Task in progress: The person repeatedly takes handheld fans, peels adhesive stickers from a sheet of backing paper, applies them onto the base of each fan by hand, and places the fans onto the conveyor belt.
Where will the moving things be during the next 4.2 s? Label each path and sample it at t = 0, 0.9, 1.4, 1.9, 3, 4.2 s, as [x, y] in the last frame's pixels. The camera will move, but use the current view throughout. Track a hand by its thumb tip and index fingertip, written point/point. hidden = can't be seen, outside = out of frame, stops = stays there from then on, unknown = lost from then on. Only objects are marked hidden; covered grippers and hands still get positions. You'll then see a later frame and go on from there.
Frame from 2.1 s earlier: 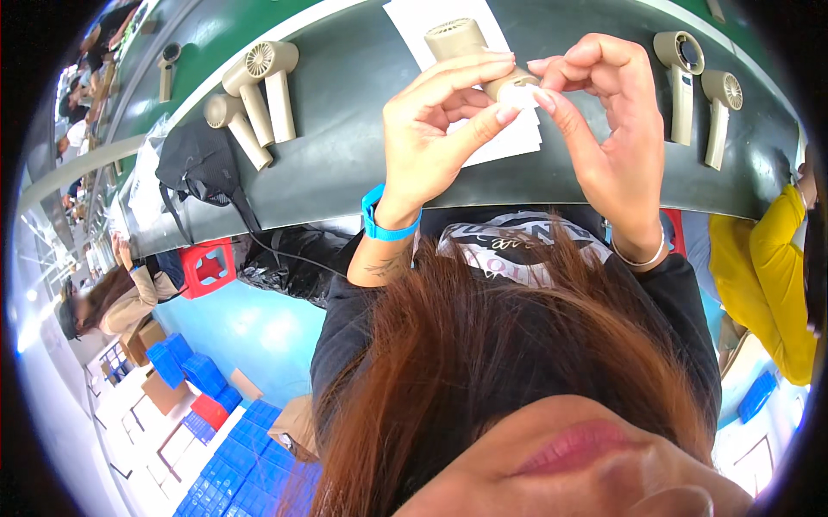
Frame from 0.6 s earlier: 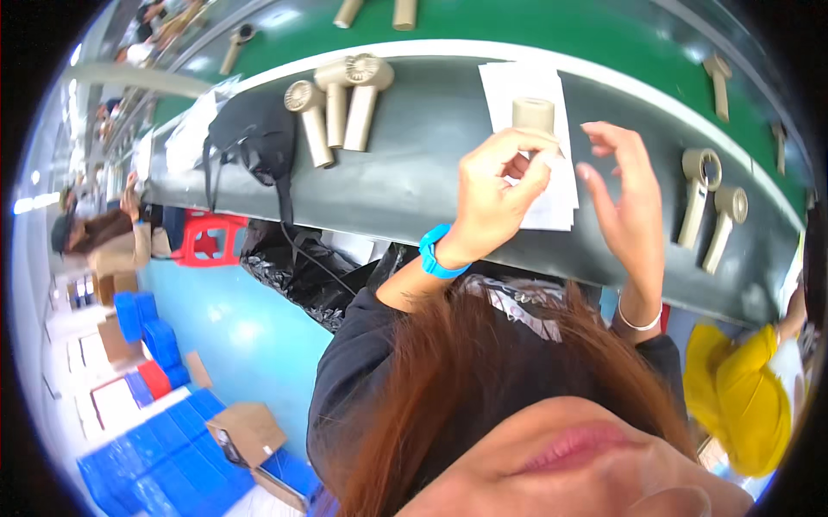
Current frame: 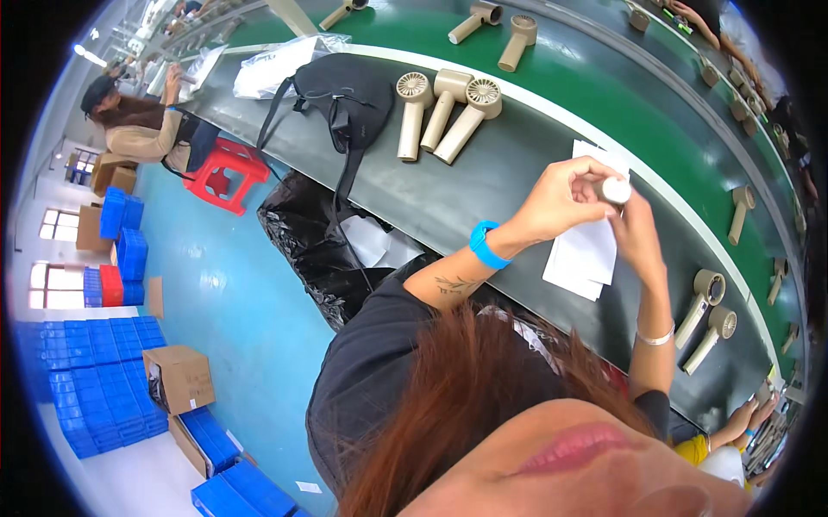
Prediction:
beige handheld fan: [613, 191] [679, 121] stops
beige handheld fan: [517, 41] [517, 41] [517, 41] [517, 41] [517, 41] [412, 6]
white sticker backing sheets: [586, 230] [586, 230] [594, 219] [615, 216] [614, 206] [613, 202]
small white sticker: [617, 190] [641, 129] hidden hidden hidden hidden
left hand: [613, 215]/[616, 178] [571, 251]/[583, 217] [584, 245]/[597, 213] [589, 211]/[595, 176] unknown
right hand: [604, 201]/[601, 177] [777, 346]/[802, 328] unknown

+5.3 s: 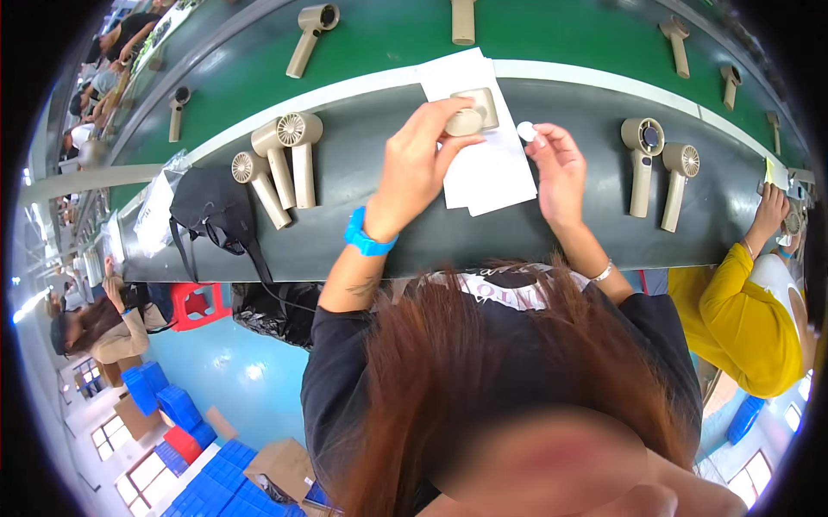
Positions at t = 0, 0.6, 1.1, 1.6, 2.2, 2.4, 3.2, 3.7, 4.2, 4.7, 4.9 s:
beige handheld fan: [471, 114] [466, 118] [471, 119] [474, 119] [477, 121] [477, 121] [461, 123] [302, 127] [350, 16] [141, 170] [141, 170]
beige handheld fan: [463, 18] [463, 18] [463, 18] [463, 18] [463, 18] [463, 18] [463, 18] [463, 18] [463, 18] [236, 71] [227, 87]
small white sticker: [527, 131] [498, 159] [502, 160] [503, 161] [504, 161] [504, 162] [484, 159] [392, 130] [422, 18] hidden hidden
left hand: [468, 134]/[463, 100] [491, 172]/[490, 130] [490, 177]/[496, 133] [490, 173]/[499, 135] [496, 173]/[503, 139] [496, 170]/[503, 140] [483, 164]/[489, 139] [412, 116]/[398, 109] [349, 108]/[353, 96] [164, 232]/[148, 231] [153, 288]/[141, 284]
right hand: [537, 137]/[534, 128] [519, 162]/[537, 123] [522, 159]/[540, 122] [520, 158]/[539, 123] [520, 157]/[540, 123] [519, 159]/[539, 124] [542, 142]/[551, 104] [422, 113]/[396, 96] outside [333, 54]/[313, 50] [341, 42]/[311, 50]

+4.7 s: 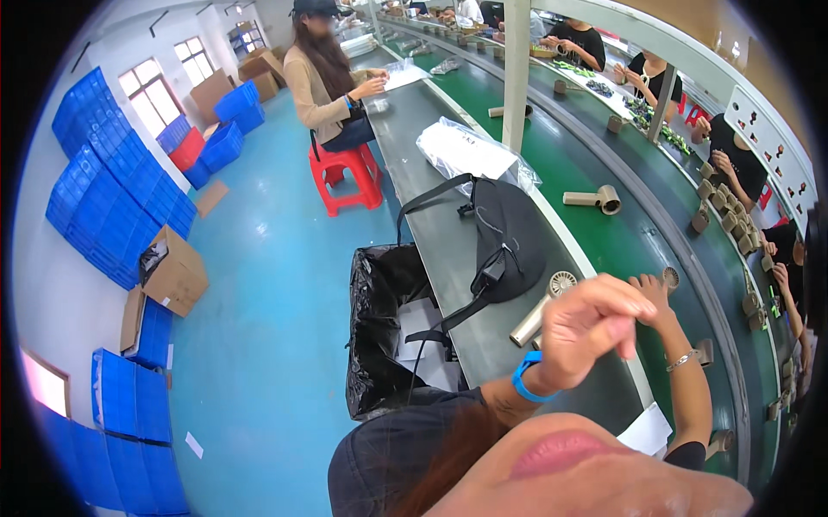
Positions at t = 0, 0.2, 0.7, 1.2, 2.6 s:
beige handheld fan: [659, 283] [652, 284] [604, 197] [560, 218] [582, 352]
left hand: [619, 321]/[632, 313] [565, 299]/[574, 285] [565, 222]/[537, 182] [566, 234]/[530, 202] [539, 360]/[488, 300]
right hand: [632, 306]/[632, 285] [644, 310]/[634, 286] [606, 221]/[608, 195] [571, 245]/[574, 206] [505, 335]/[540, 325]

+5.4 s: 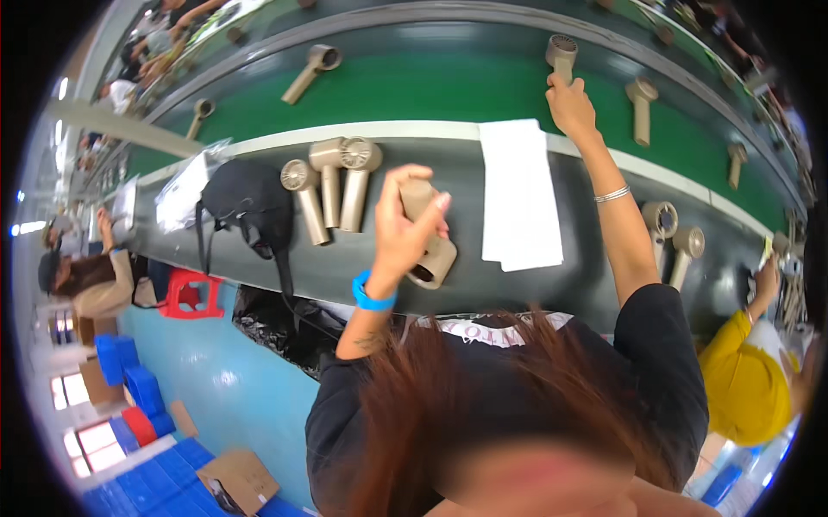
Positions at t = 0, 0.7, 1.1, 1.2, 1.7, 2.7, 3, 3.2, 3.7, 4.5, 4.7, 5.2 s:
beige handheld fan: [426, 233] [490, 243] [507, 242] [515, 236] [534, 228] [535, 222] [543, 231] [545, 230] [543, 229] [547, 232] [549, 230] [541, 173]
beige handheld fan: [561, 63] [562, 82] stops
white sticker backing sheets: [520, 194] [540, 209] [536, 198] [540, 200] [541, 190] [539, 204] stops
small white sticker: hidden hidden hidden hidden hidden [578, 262] [561, 267] [561, 268] [558, 266] [562, 268] [564, 268] hidden
left hand: [450, 205]/[432, 182] [522, 194]/[519, 194] [536, 187]/[538, 190] [542, 184]/[544, 186] [552, 182]/[554, 178] [539, 253]/[543, 226] [545, 276]/[556, 238] [545, 275]/[558, 240] [547, 272]/[559, 240] [550, 274]/[560, 244] [552, 274]/[562, 247] [562, 239]/[555, 221]
right hand: [543, 87]/[544, 78] [545, 255]/[542, 228] [550, 236]/[553, 230] [554, 234]/[557, 230] [562, 228]/[565, 226] [587, 264]/[609, 245] [579, 266]/[596, 248] [578, 267]/[595, 252] [578, 265]/[595, 253] [580, 269]/[599, 246] [578, 269]/[600, 246] [561, 184]/[544, 170]

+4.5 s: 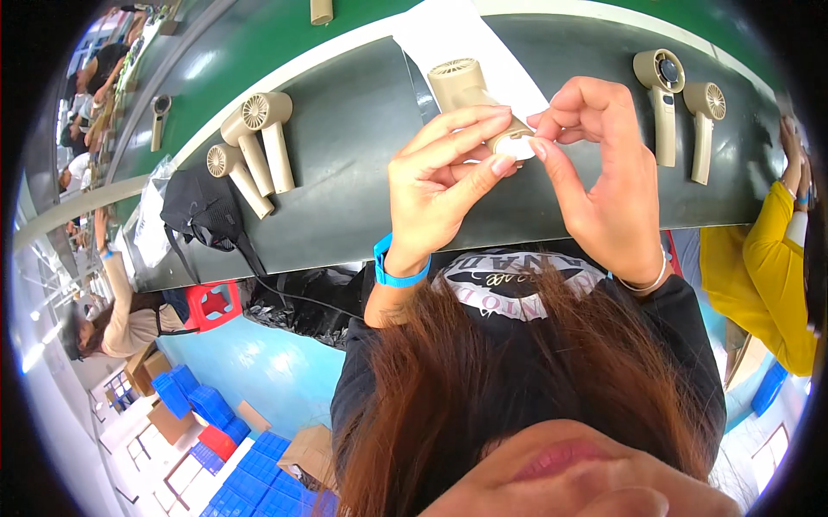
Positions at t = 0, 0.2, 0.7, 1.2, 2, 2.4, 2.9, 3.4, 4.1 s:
beige handheld fan: [476, 105] [478, 102] [461, 36] outside hidden hidden hidden hidden hidden
beige handheld fan: [321, 10] [321, 10] [321, 10] [286, 2] [432, 143] [427, 141] [461, 80] [466, 86] [471, 87]
left hand: [504, 161]/[503, 115] [508, 160]/[508, 118] [512, 108]/[489, 87] [301, 21]/[297, 11] [442, 68]/[455, 76] [440, 64]/[450, 66] [493, 117]/[480, 78] [502, 145]/[492, 84] [506, 146]/[500, 97]
right hand: [544, 141]/[557, 98] [542, 143]/[560, 98] [482, 40]/[456, 34] outside [475, 122]/[475, 112] [506, 120]/[505, 114] [544, 113]/[561, 63] [524, 119]/[551, 79] [526, 126]/[553, 90]

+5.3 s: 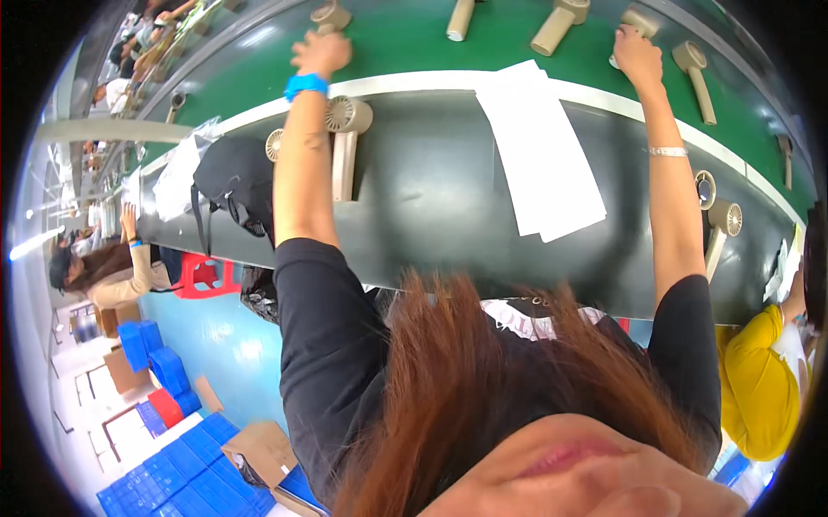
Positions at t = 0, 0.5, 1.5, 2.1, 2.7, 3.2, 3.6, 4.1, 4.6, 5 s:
beige handheld fan: [633, 32] hidden hidden hidden hidden hidden hidden [451, 39] [451, 39] hidden
beige handheld fan: [327, 23] [362, 62] [553, 215] [571, 218] [575, 205] [576, 208] [574, 210] [566, 110] hidden hidden
beige handheld fan: [558, 25] [558, 25] [558, 25] [558, 25] [558, 25] [558, 25] [558, 25] [558, 25] [363, 18] [431, 93]
small white sticker: [615, 61] hidden hidden hidden hidden hidden hidden [438, 50] [438, 50] hidden
small white sticker: hidden hidden [593, 215] [568, 224] [565, 221] [566, 227] [565, 228] hidden hidden hidden
left hand: [334, 43]/[330, 38] [336, 32]/[317, 24] [554, 199]/[548, 156] [553, 228]/[564, 186] [552, 231]/[567, 192] [559, 236]/[567, 200] [561, 234]/[568, 203] [570, 179]/[572, 143] [357, 30]/[356, 17] [460, 72]/[441, 40]
right hand: [612, 27]/[615, 24] [537, 197]/[536, 186] [603, 216]/[619, 200] [585, 222]/[614, 197] [583, 222]/[610, 203] [587, 229]/[611, 200] [590, 224]/[614, 193] [577, 98]/[558, 76] [617, 45]/[622, 29] [573, 215]/[575, 205]

